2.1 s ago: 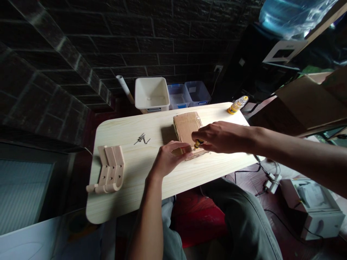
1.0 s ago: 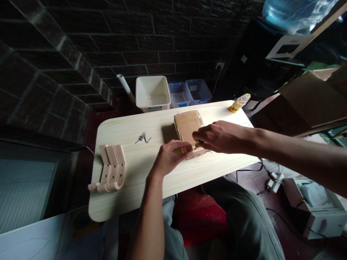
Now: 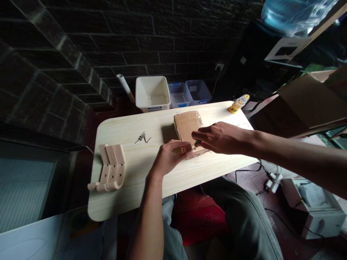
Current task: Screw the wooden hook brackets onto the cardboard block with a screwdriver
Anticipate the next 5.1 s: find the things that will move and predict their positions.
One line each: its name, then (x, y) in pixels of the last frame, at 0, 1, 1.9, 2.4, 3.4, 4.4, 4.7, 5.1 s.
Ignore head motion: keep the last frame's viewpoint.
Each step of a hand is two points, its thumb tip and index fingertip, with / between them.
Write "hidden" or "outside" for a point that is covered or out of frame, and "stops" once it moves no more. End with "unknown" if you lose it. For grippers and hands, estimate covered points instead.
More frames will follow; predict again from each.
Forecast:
wooden hook bracket: (196, 149) (196, 150) (196, 149) (195, 149) (202, 146) (203, 144) (205, 145) (213, 140)
yellow and black screwdriver: (198, 143) (198, 142) (198, 143) (196, 141) (219, 115) (228, 140) (228, 145) (224, 137)
left hand: (192, 154)/(190, 145) (192, 154)/(190, 146) (191, 153)/(190, 145) (189, 153)/(190, 146) (187, 154)/(187, 145) (183, 146)/(183, 135) (181, 137)/(177, 131) (190, 137)/(186, 137)
right hand: (199, 144)/(196, 140) (199, 143)/(198, 140) (198, 144)/(197, 141) (197, 144)/(196, 139) (221, 120)/(220, 117) (229, 136)/(222, 141) (220, 142)/(217, 146) (212, 138)/(219, 142)

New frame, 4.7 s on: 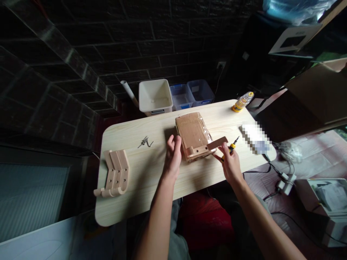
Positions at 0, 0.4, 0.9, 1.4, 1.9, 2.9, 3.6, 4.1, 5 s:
cardboard block: (194, 135) (190, 133) (167, 123) (165, 122) (189, 126) (177, 125) (182, 125) (190, 126) (190, 123)
wooden hook bracket: (206, 148) (214, 143) (193, 118) (192, 117) (216, 128) (202, 125) (198, 122) (213, 124) (206, 120)
yellow and black screwdriver: (232, 147) (227, 139) (229, 130) (226, 131) (230, 126) (236, 125) (229, 127) (225, 126) (225, 127)
left hand: (182, 140)/(178, 134) (191, 140)/(188, 140) (175, 134)/(175, 133) (174, 132)/(173, 129) (190, 140)/(187, 133) (183, 137)/(181, 132) (182, 135)/(183, 129) (192, 138)/(190, 134) (171, 133)/(170, 131)
right hand: (223, 144)/(221, 148) (214, 140)/(222, 144) (220, 127)/(215, 127) (216, 129)/(216, 136) (221, 124)/(223, 133) (230, 120)/(226, 126) (222, 122)/(219, 127) (214, 128)/(220, 135) (216, 130)/(216, 133)

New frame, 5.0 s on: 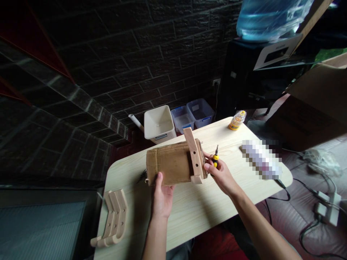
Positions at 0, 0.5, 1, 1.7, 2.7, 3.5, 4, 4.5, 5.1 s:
cardboard block: (175, 163) (171, 165) (171, 165) (181, 168) (182, 168) (181, 166) (180, 165) (183, 184) (184, 187)
wooden hook bracket: (194, 155) (194, 160) (195, 160) (210, 166) (211, 166) (207, 159) (204, 155) (204, 170) (203, 172)
yellow and black screwdriver: (215, 159) (212, 162) (212, 162) (222, 155) (220, 154) (223, 154) (224, 152) (214, 154) (222, 152)
left hand: (162, 172)/(163, 167) (158, 173)/(159, 165) (157, 174)/(158, 166) (167, 175)/(165, 167) (170, 175)/(164, 168) (168, 173)/(168, 167) (168, 174)/(167, 169) (172, 194)/(168, 191) (124, 189)/(125, 184)
right hand: (204, 165)/(207, 166) (202, 176)/(209, 171) (202, 177)/(210, 173) (213, 159)/(222, 164) (208, 160)/(217, 164) (222, 151)/(217, 160) (216, 150)/(209, 147) (205, 157)/(202, 159) (212, 152)/(209, 154)

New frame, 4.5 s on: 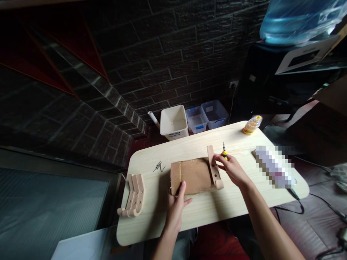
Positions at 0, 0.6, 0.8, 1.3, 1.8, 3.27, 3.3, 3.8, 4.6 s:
yellow and black screwdriver: (224, 154) (233, 152) (235, 151) (237, 150) (242, 149) (227, 154) stops
small black screw: hidden hidden hidden hidden (206, 158) (212, 162) stops
left hand: (184, 183)/(180, 181) (145, 172)/(146, 169) (156, 169)/(155, 166) (157, 170)/(158, 168) (206, 162)/(207, 160) (209, 166)/(213, 162) stops
right hand: (216, 155)/(213, 157) (223, 151)/(220, 153) (226, 150)/(222, 152) (227, 149)/(224, 151) (233, 146)/(237, 158) (220, 154)/(221, 161) stops

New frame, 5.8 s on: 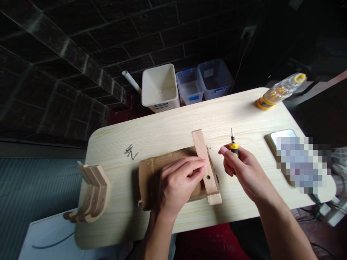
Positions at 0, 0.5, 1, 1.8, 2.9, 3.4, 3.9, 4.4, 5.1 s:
yellow and black screwdriver: (234, 147) (234, 148) (234, 148) (268, 156) (203, 178) (199, 177) (199, 179) (198, 179) (203, 171)
left hand: (201, 167)/(208, 163) (202, 167)/(208, 164) (201, 166)/(205, 163) (200, 166)/(201, 163) (199, 166)/(202, 163) (198, 167)/(202, 165) (199, 168)/(202, 167) (199, 167)/(202, 167) (200, 167)/(202, 163)
right hand: (220, 147)/(222, 156) (220, 148)/(222, 157) (220, 149)/(221, 157) (241, 149)/(252, 146) (194, 188)/(187, 166) (198, 190)/(179, 165) (204, 190)/(186, 177) (203, 188)/(187, 176) (206, 185)/(198, 163)

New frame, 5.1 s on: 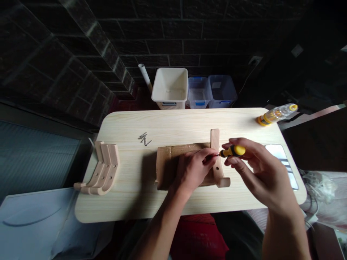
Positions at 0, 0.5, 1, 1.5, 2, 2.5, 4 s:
yellow and black screwdriver: (232, 152) (234, 151) (231, 151) (239, 151) (239, 152) (238, 150) (229, 153)
right hand: (230, 163)/(231, 145) (227, 161)/(234, 143) (228, 163)/(231, 146) (224, 158)/(220, 154) (224, 159)/(221, 154) (223, 158)/(222, 158) (238, 160)/(226, 135)

